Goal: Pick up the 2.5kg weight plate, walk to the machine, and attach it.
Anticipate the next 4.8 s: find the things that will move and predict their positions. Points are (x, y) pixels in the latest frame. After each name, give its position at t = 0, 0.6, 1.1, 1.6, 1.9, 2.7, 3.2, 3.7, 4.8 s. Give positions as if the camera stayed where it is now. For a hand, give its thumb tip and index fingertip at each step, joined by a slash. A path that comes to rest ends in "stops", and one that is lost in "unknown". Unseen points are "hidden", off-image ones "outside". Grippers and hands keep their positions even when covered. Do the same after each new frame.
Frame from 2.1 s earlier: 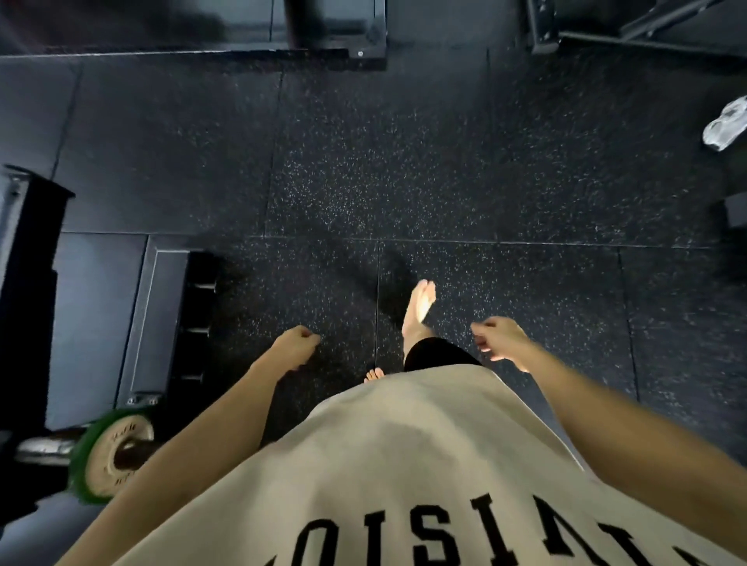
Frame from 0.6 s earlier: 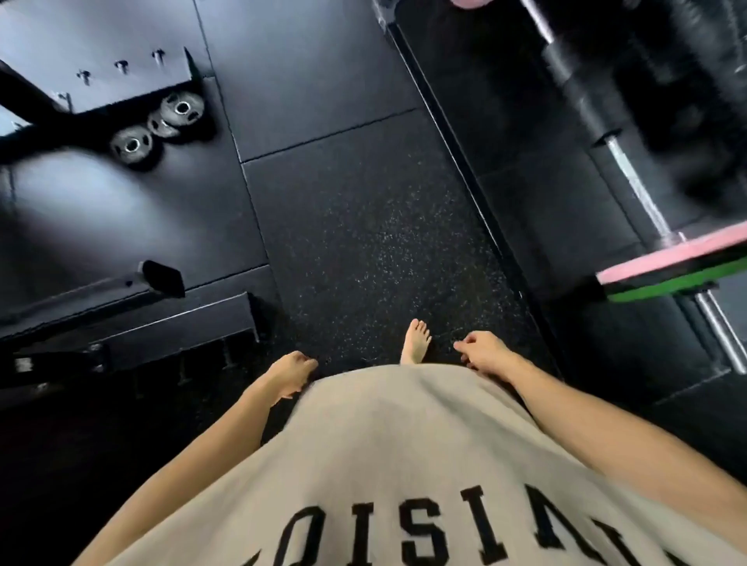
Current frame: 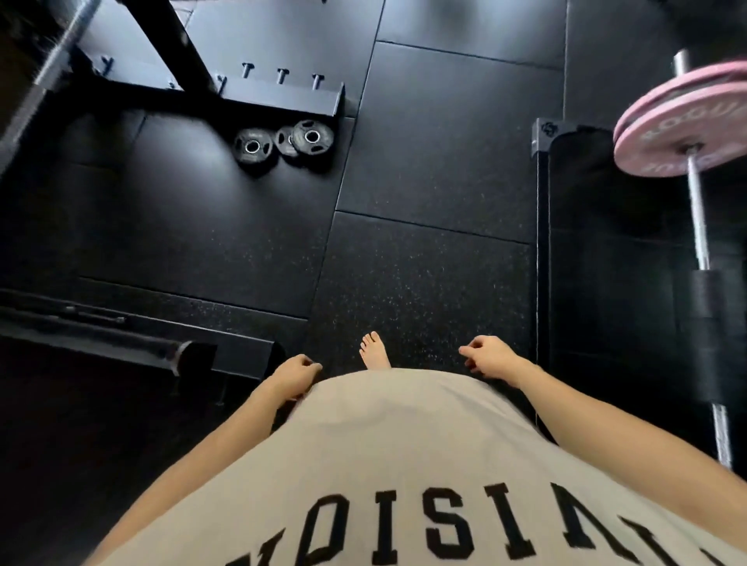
black 2.5kg weight plate: (312, 137) (312, 137) (312, 137) (312, 137) (312, 137) (310, 136) (284, 90) outside outside
left hand: (315, 358)/(314, 362) (301, 187)/(299, 196) (275, 108)/(277, 120) (272, 108)/(275, 117) (302, 140)/(301, 146) (311, 148)/(304, 152) (274, 101)/(268, 98) outside outside
right hand: (459, 346)/(464, 355) (412, 160)/(417, 167) (364, 58)/(367, 65) (329, 68)/(332, 74) (326, 111)/(332, 119) (310, 116)/(324, 126) (288, 70)/(294, 76) outside outside

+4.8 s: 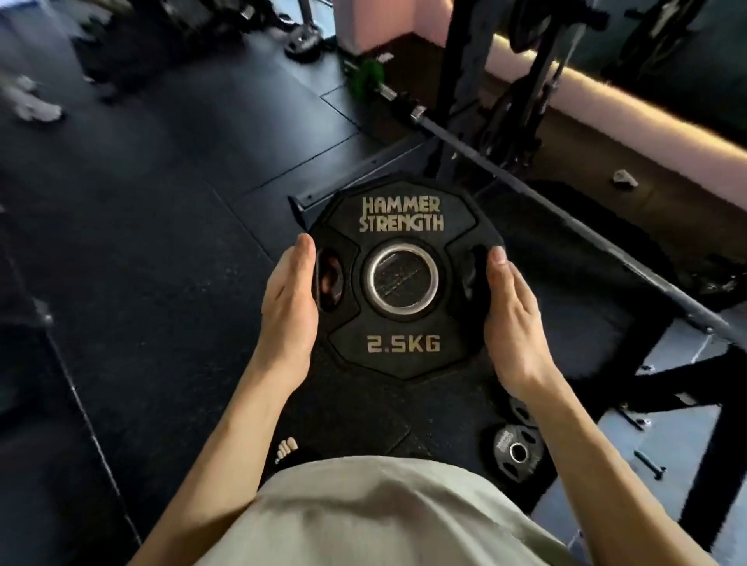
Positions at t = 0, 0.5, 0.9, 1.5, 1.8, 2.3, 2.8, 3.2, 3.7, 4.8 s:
black 2.5kg weight plate: (400, 278) (52, 229) (10, 124) outside outside outside outside outside outside outside
left hand: (310, 233)/(332, 233) outside outside outside outside outside outside outside outside outside
right hand: (494, 248)/(456, 277) (137, 181)/(165, 219) (79, 84)/(88, 129) outside/(114, 4) outside outside outside outside outside outside

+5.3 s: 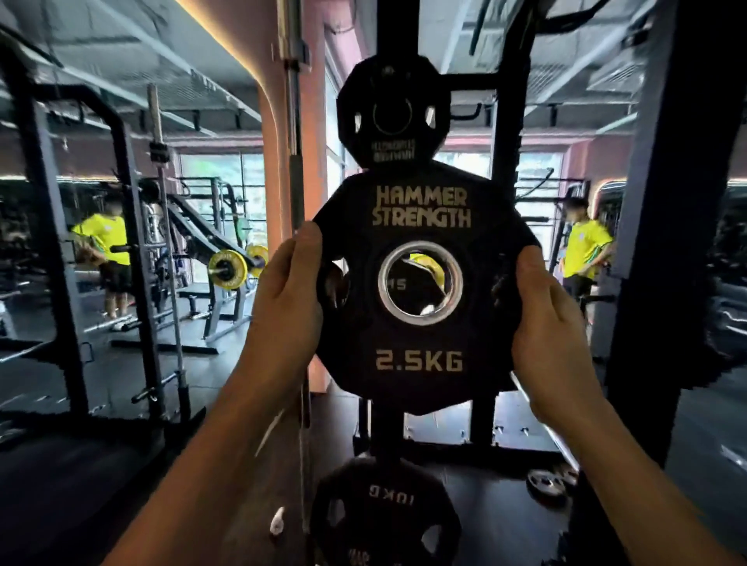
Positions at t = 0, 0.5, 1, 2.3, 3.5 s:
black 2.5kg weight plate: (420, 284) (415, 103) (395, 70) (393, 106) hidden
left hand: (314, 217)/(346, 257) (324, 36)/(359, 65) (321, 1)/(348, 36) (350, 96)/(344, 94) outside
right hand: (525, 245)/(478, 271) (504, 59)/(466, 110) (466, 34)/(446, 66) (447, 92)/(438, 107) (462, 556)/outside

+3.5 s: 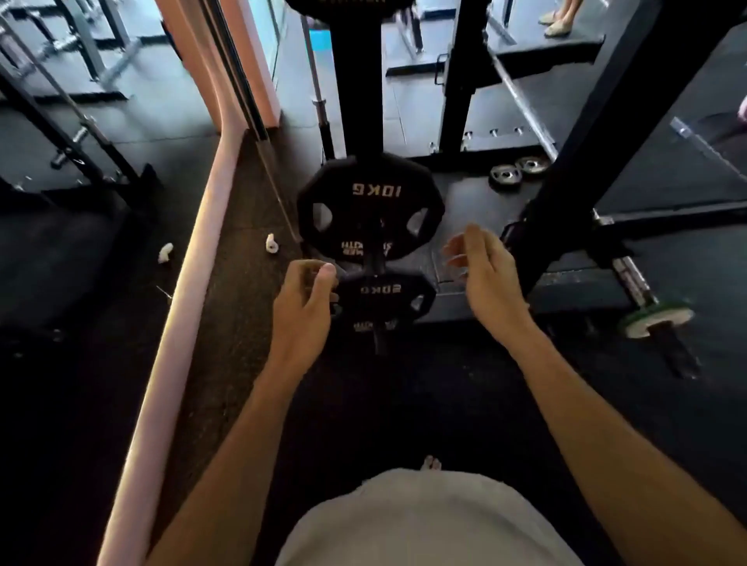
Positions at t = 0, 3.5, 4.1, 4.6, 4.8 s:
left hand: (326, 267)/(334, 273) outside outside (700, 109)/(698, 117) (673, 96)/(672, 102)
right hand: (470, 225)/(447, 249) outside outside outside (711, 73)/(715, 76)

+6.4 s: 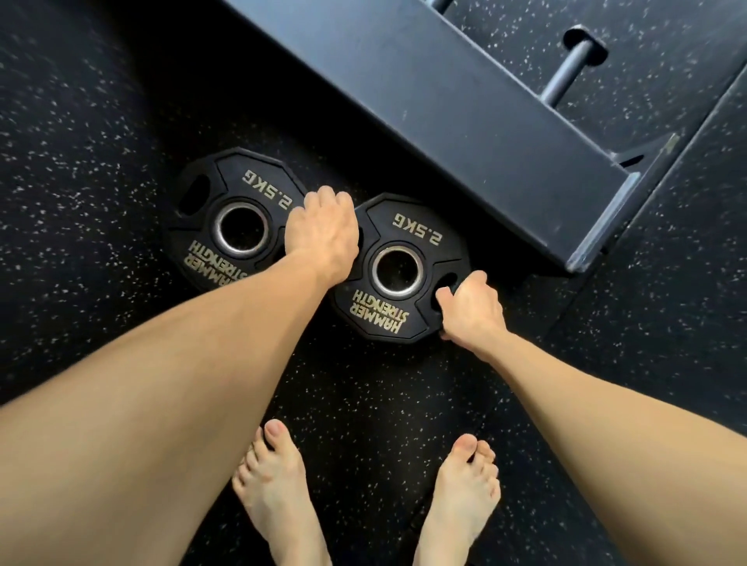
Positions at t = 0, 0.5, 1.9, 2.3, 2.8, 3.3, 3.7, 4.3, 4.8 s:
black 2.5kg weight plate: (397, 270) (427, 345) hidden hidden hidden hidden hidden hidden hidden
left hand: (343, 237)/(335, 210) (317, 317)/(280, 269) unknown
right hand: (443, 286)/(460, 288) (531, 342)/(562, 348) unknown

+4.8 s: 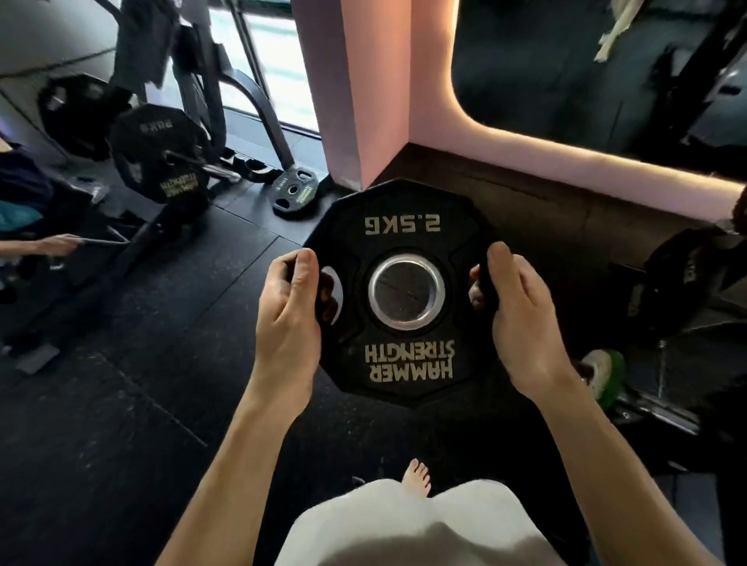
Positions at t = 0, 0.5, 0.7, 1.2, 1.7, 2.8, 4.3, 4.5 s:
black 2.5kg weight plate: (406, 292) (407, 107) (416, 58) outside outside outside hidden hidden
left hand: (306, 253)/(328, 264) (358, 71)/(369, 87) (377, 20)/(387, 36) outside outside outside unknown
right hand: (493, 246)/(471, 284) (460, 73)/(447, 106) (466, 28)/(454, 56) outside outside outside unknown

